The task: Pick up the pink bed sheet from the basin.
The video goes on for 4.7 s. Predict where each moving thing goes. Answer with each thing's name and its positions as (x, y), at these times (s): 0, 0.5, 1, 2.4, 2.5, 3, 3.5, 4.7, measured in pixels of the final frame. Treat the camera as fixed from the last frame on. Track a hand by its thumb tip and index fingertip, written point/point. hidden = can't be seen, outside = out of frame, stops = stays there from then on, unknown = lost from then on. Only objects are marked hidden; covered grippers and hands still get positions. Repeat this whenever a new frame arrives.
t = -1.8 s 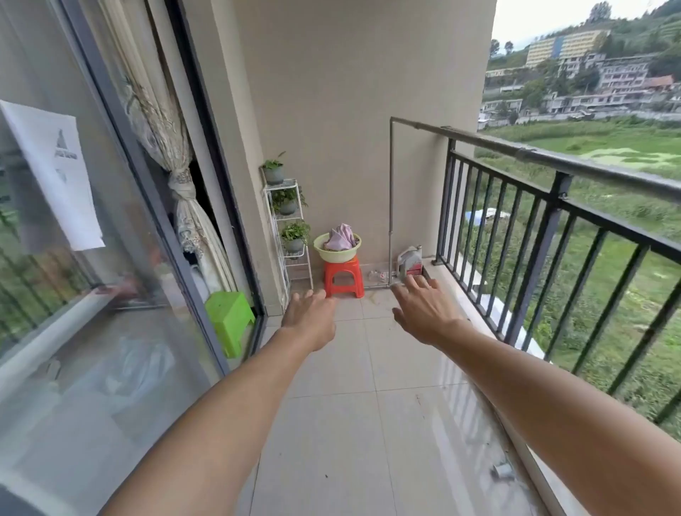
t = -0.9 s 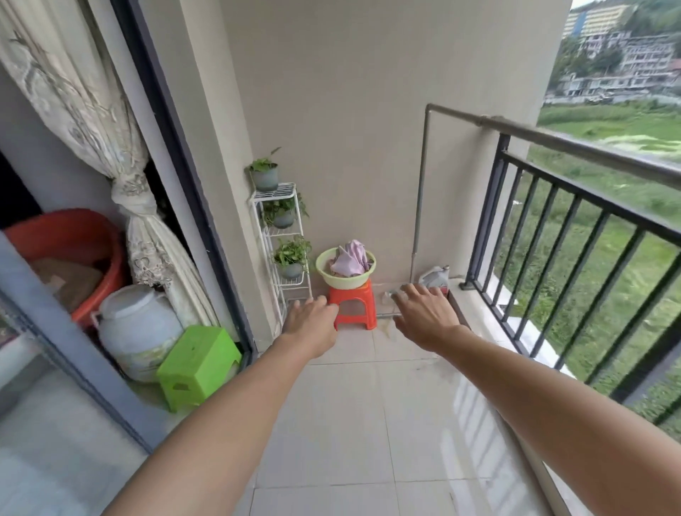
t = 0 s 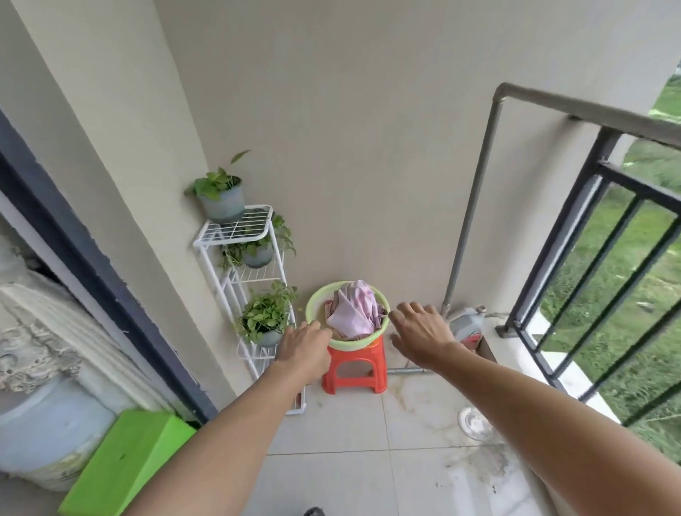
pink patterned bed sheet: (354, 311) (354, 311) (354, 311) (350, 238) (346, 232) (323, 217) (333, 214) (354, 172)
left hand: (321, 345)/(327, 337) (318, 288)/(322, 288) (330, 282)/(330, 282) (340, 212)/(338, 217) (341, 202)/(337, 207) (315, 167)/(309, 177) (341, 212)/(340, 213) (363, 127)/(363, 112)
right hand: (392, 335)/(391, 314) (368, 282)/(371, 276) (366, 282)/(368, 278) (354, 243)/(373, 235) (356, 240)/(365, 235) (350, 164)/(347, 170) (372, 140)/(365, 143) (386, 142)/(389, 143)

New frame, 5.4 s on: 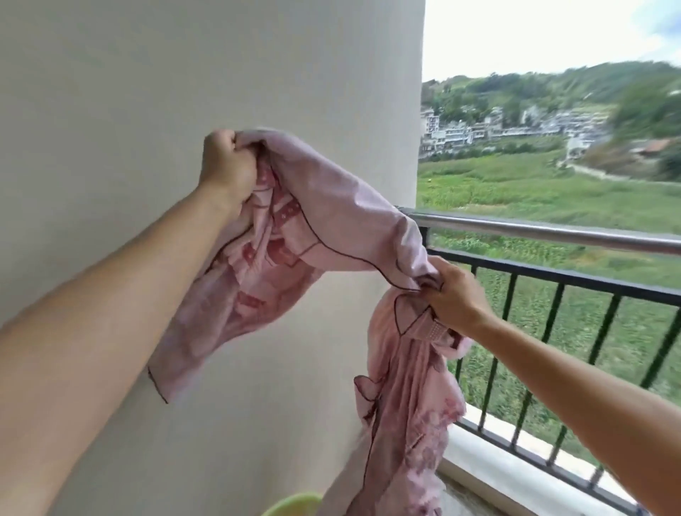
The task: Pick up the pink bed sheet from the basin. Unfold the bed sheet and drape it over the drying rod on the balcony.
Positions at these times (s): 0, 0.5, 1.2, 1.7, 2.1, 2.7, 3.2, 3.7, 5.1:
pink patterned bed sheet: (378, 277) (508, 231) (570, 292) (571, 310) (562, 312) (589, 343) (573, 348) (571, 341) (550, 329)
left hand: (252, 149)/(261, 153) (455, 30)/(458, 9) (488, 223)/(491, 224) (572, 242)/(554, 224) (509, 193)/(516, 191) (509, 246)/(490, 219) (405, 328)/(412, 324) (446, 195)/(439, 216) (395, 229)/(385, 249)
right hand: (421, 288)/(417, 271) (595, 93)/(601, 95) (597, 215)/(604, 222) (602, 222)/(604, 225) (670, 205)/(668, 203) (608, 216)/(613, 196) (629, 214)/(622, 218) (615, 189)/(609, 193) (495, 188)/(496, 195)

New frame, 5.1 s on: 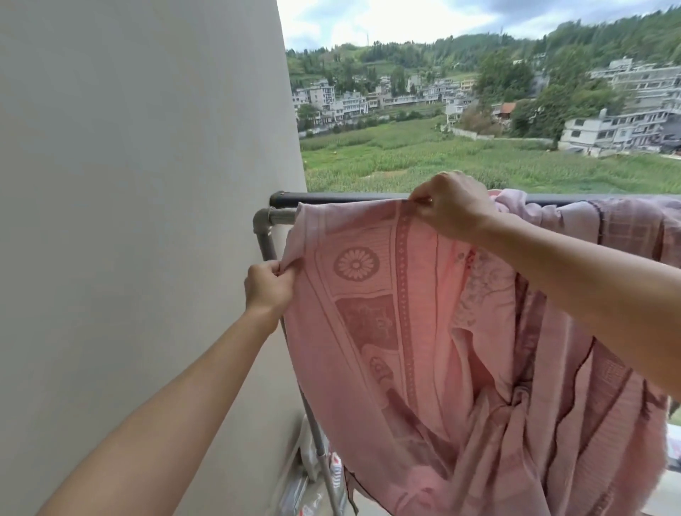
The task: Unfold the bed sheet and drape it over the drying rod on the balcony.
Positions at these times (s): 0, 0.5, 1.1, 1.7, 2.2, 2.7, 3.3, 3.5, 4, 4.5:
pink patterned bed sheet: (479, 356) (468, 349) (472, 369) (482, 387) (474, 372) (465, 408) (467, 421) (472, 423) (500, 451) (592, 495)
left hand: (300, 258)/(292, 284) (332, 247)/(323, 244) (315, 262)/(291, 242) (336, 286)/(356, 282) (289, 198)/(275, 200) (275, 240)/(267, 223) (264, 239)/(282, 227) (257, 265)/(271, 248) (246, 376)/(253, 344) (302, 277)/(295, 274)
right hand: (403, 203)/(406, 208) (459, 162)/(472, 175) (400, 220)/(394, 221) (447, 183)/(449, 197) (486, 168)/(483, 174) (409, 228)/(414, 225) (443, 255)/(454, 256) (465, 233)/(464, 227) (445, 368)/(435, 350) (557, 284)/(557, 241)

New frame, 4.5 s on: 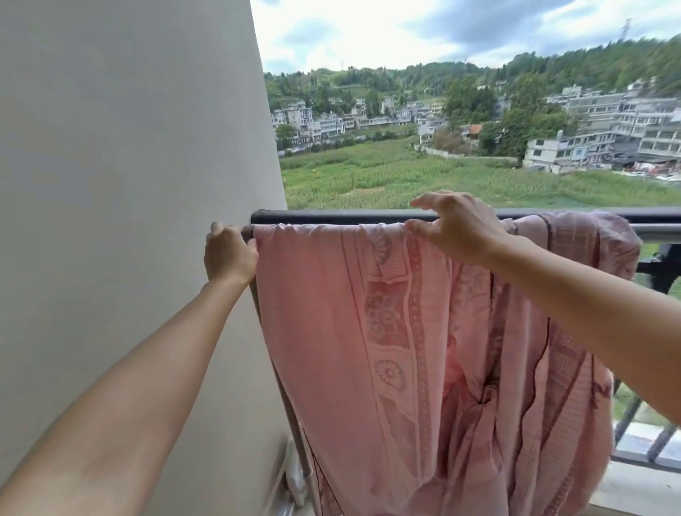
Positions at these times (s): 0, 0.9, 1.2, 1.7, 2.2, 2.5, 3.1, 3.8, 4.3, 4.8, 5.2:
pink patterned bed sheet: (442, 362) (432, 344) (469, 352) (489, 342) (471, 336) (514, 324) (504, 339) (473, 345) (522, 351) (533, 338) (539, 319)
left hand: (252, 234)/(248, 235) (254, 215)/(247, 207) (296, 215)/(301, 209) (394, 218)/(375, 234) (441, 212)/(422, 216) (431, 219)/(408, 216) (410, 224)/(386, 214) (470, 220)/(461, 226) (559, 224)/(527, 224) (520, 206)/(493, 209) (509, 195)/(488, 206)
right hand: (407, 220)/(414, 197) (377, 227)/(387, 234) (421, 209)/(425, 214) (554, 212)/(564, 219) (587, 199)/(608, 220) outside (577, 206)/(576, 209) (674, 207)/outside outside outside outside

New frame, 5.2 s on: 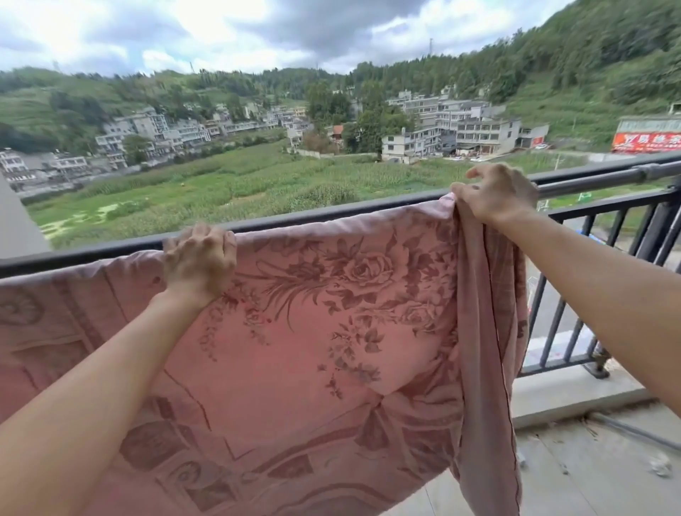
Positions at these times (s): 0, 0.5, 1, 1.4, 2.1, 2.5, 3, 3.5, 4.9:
pink patterned bed sheet: (287, 356) (353, 336) (419, 342) (454, 339) (503, 311) (514, 301) (598, 288) (648, 274) outside
left hand: (229, 229)/(222, 240) (427, 219)/(406, 219) (441, 212)/(413, 230) (433, 205)/(407, 226) (560, 190)/(532, 204) (560, 189)/(537, 206) (673, 172)/(647, 173) (675, 173)/(646, 184) outside
right hand: (447, 179)/(465, 180) (572, 172)/(573, 181) (532, 210)/(520, 200) (644, 154)/(628, 151) outside outside outside outside outside

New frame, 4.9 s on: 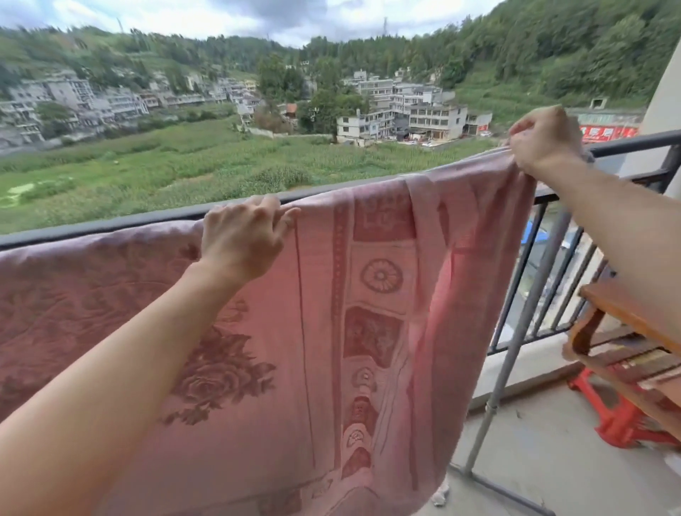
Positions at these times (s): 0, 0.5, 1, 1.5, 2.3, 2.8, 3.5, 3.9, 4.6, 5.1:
pink patterned bed sheet: (271, 351) (338, 346) (388, 303) (421, 272) (523, 271) (570, 266) (638, 246) outside (609, 246) (592, 245)
left hand: (296, 208)/(270, 217) (389, 190)/(365, 198) (478, 174)/(454, 180) (502, 169)/(477, 180) (611, 190)/(583, 194) (601, 183)/(600, 184) (634, 197)/(635, 204) (647, 144)/(640, 151) (592, 206)/(580, 211) (616, 140)/(616, 136)
right hand: (521, 139)/(508, 137) (509, 162)/(502, 156) (551, 148)/(558, 147) (585, 145)/(597, 157) (594, 173)/(595, 169) (589, 166)/(590, 168) (586, 141)/(575, 143) (563, 157)/(559, 154) (568, 135)/(559, 137) (539, 197)/(550, 201)

